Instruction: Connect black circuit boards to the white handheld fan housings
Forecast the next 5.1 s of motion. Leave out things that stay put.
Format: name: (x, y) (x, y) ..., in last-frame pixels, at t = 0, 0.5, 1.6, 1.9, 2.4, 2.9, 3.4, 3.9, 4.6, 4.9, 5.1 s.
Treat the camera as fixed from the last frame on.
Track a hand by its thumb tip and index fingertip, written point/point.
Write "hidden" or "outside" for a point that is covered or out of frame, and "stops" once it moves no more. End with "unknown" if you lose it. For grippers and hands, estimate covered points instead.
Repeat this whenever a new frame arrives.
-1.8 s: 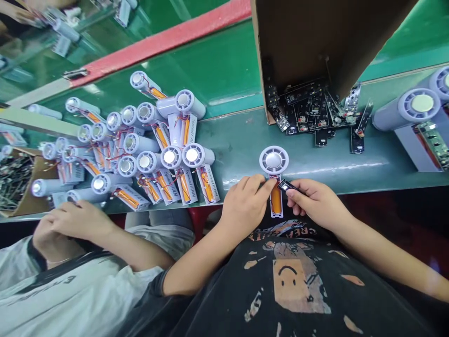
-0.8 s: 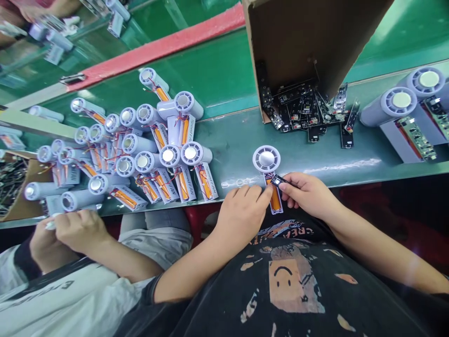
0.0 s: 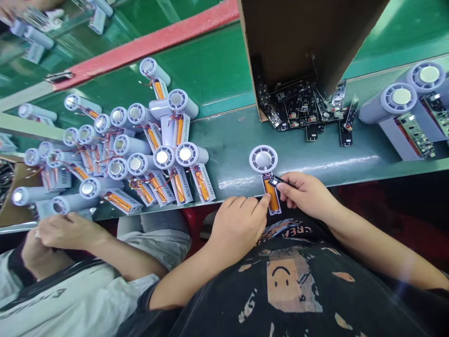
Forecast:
white handheld fan housing: (267, 174) (267, 175) (268, 175) (267, 176) (274, 180) (274, 182) (392, 148) (390, 125) (399, 122) stops
black circuit board: (278, 183) (277, 183) (281, 182) (280, 180) (291, 186) (285, 183) (406, 168) (407, 138) (421, 141) stops
left hand: (264, 209)/(268, 196) (268, 210)/(269, 196) (263, 178)/(265, 157) (262, 177)/(261, 159) (272, 183)/(280, 175) (274, 183)/(278, 176) (255, 178)/(249, 145) (252, 179)/(260, 150) (256, 184)/(269, 168) (256, 185)/(266, 175) (254, 184)/(263, 174)
right hand: (276, 186)/(279, 193) (276, 185)/(280, 195) (289, 189)/(284, 185) (286, 186)/(283, 185) (295, 196)/(291, 181) (291, 191)/(288, 178) (395, 179)/(407, 167) (383, 143)/(398, 131) outside outside outside

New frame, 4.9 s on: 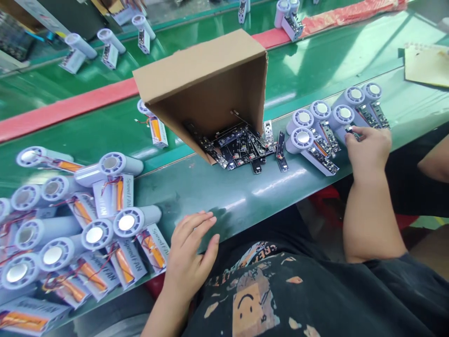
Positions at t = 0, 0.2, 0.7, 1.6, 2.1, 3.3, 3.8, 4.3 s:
white handheld fan housing: (140, 231) (140, 231) (134, 234) (135, 226) (152, 213) (195, 218) (220, 215) (202, 221)
black circuit board: hidden hidden hidden hidden hidden hidden (260, 167) (241, 221)
white handheld fan housing: (154, 122) (154, 122) (154, 122) (5, 132) outside (155, 167) stops
white handheld fan housing: (46, 160) (46, 160) (46, 160) (46, 160) outside (132, 179) stops
left hand: (210, 233)/(216, 221) (207, 234)/(212, 222) (152, 253)/(147, 251) (133, 270)/(139, 262) (181, 241)/(177, 226) (215, 247)/(223, 233) (208, 226)/(207, 208) (204, 256)/(200, 247)

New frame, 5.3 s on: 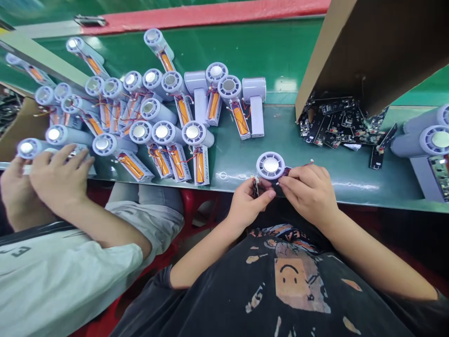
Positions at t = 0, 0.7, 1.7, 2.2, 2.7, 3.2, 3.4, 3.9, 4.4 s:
white handheld fan housing: (276, 169) (269, 174) (273, 178) (272, 185) (276, 178) (279, 174) stops
black circuit board: (256, 187) (263, 192) (262, 191) (250, 193) (259, 182) (257, 179) (258, 181) (265, 177) (265, 178)
left hand: (276, 191)/(268, 187) (263, 196)/(268, 194) (256, 197)/(267, 184) (251, 195)/(260, 181) (266, 182)/(262, 172) (260, 182)/(260, 165) (259, 183)/(266, 172) (264, 188)/(275, 187) (268, 187)/(268, 188)
right hand: (281, 180)/(280, 183) (276, 187)/(275, 191) (268, 185)/(268, 194) (290, 193)/(281, 191) (280, 198)/(278, 197) (298, 173)/(301, 168) (291, 187)/(292, 179) (275, 191)/(268, 167) (275, 187)/(272, 189)

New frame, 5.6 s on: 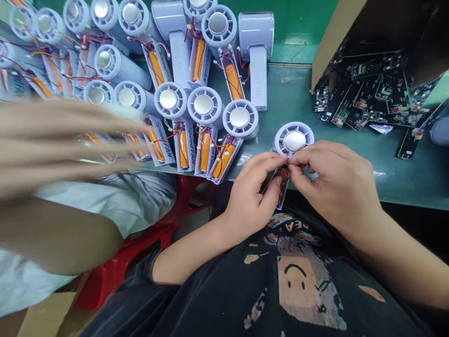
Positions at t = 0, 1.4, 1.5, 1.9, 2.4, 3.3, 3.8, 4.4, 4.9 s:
white handheld fan housing: (290, 154) (290, 157) (290, 157) (293, 155) (293, 155) (291, 150) (301, 149) (294, 147) (295, 145)
black circuit board: (274, 176) (274, 163) (275, 163) (276, 167) (275, 167) (274, 170) (308, 175) (313, 174) (298, 169)
left hand: (276, 177)/(293, 162) (277, 173)/(277, 178) (277, 176)/(281, 170) (275, 173)/(285, 157) (274, 173)/(284, 158) (284, 177)/(290, 161) (284, 178)/(289, 141) (288, 174)/(303, 161) (281, 164)/(300, 160)
right hand: (295, 162)/(288, 173) (285, 174)/(281, 179) (289, 172)/(286, 179) (295, 159)/(288, 171) (293, 159)/(289, 169) (297, 153)/(303, 152) (302, 184)/(298, 194) (311, 176)/(302, 191) (293, 178)/(296, 191)

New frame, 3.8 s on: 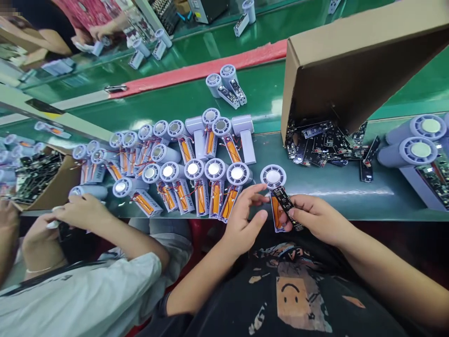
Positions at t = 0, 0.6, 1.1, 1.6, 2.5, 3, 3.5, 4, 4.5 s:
white handheld fan housing: (275, 190) (276, 186) (276, 185) (274, 185) (279, 195) (277, 199) (277, 199) (278, 193) (277, 195)
black circuit board: (286, 206) (287, 205) (279, 203) (291, 208) (296, 204) (287, 206) (287, 205) (292, 204) (292, 201)
left hand: (267, 211)/(267, 185) (276, 207)/(284, 195) (269, 200)/(281, 195) (269, 196)/(276, 195) (272, 196)/(277, 172) (264, 210)/(276, 201) (268, 212)/(274, 204) (277, 196)/(282, 178) (277, 196)/(279, 181)
right hand: (282, 214)/(283, 221) (282, 207)/(286, 219) (276, 210)/(283, 220) (283, 201)/(284, 215) (286, 204)/(294, 215) (286, 209)/(291, 220) (286, 207)/(284, 203) (294, 209)/(290, 199) (293, 204)/(287, 197)

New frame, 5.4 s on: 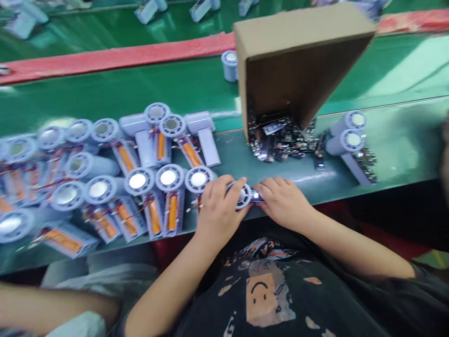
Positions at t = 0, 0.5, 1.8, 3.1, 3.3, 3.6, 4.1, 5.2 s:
white handheld fan housing: (247, 196) (368, 142) stops
black circuit board: (258, 197) (380, 157) stops
white handheld fan housing: (199, 184) (199, 184) (208, 193) (219, 179) (256, 182) (255, 185) (248, 187) (251, 201)
black circuit board: hidden hidden hidden (276, 168) (269, 197) (250, 218) (228, 224) (240, 221)
left hand: (247, 197)/(246, 177) (227, 218)/(227, 212) (212, 224)/(221, 227) (221, 195)/(223, 180) (244, 197)/(252, 182) (246, 220)/(246, 212) (221, 238)/(213, 241) (249, 210)/(248, 208)
right hand: (256, 202)/(254, 188) (345, 173)/(351, 166) unknown

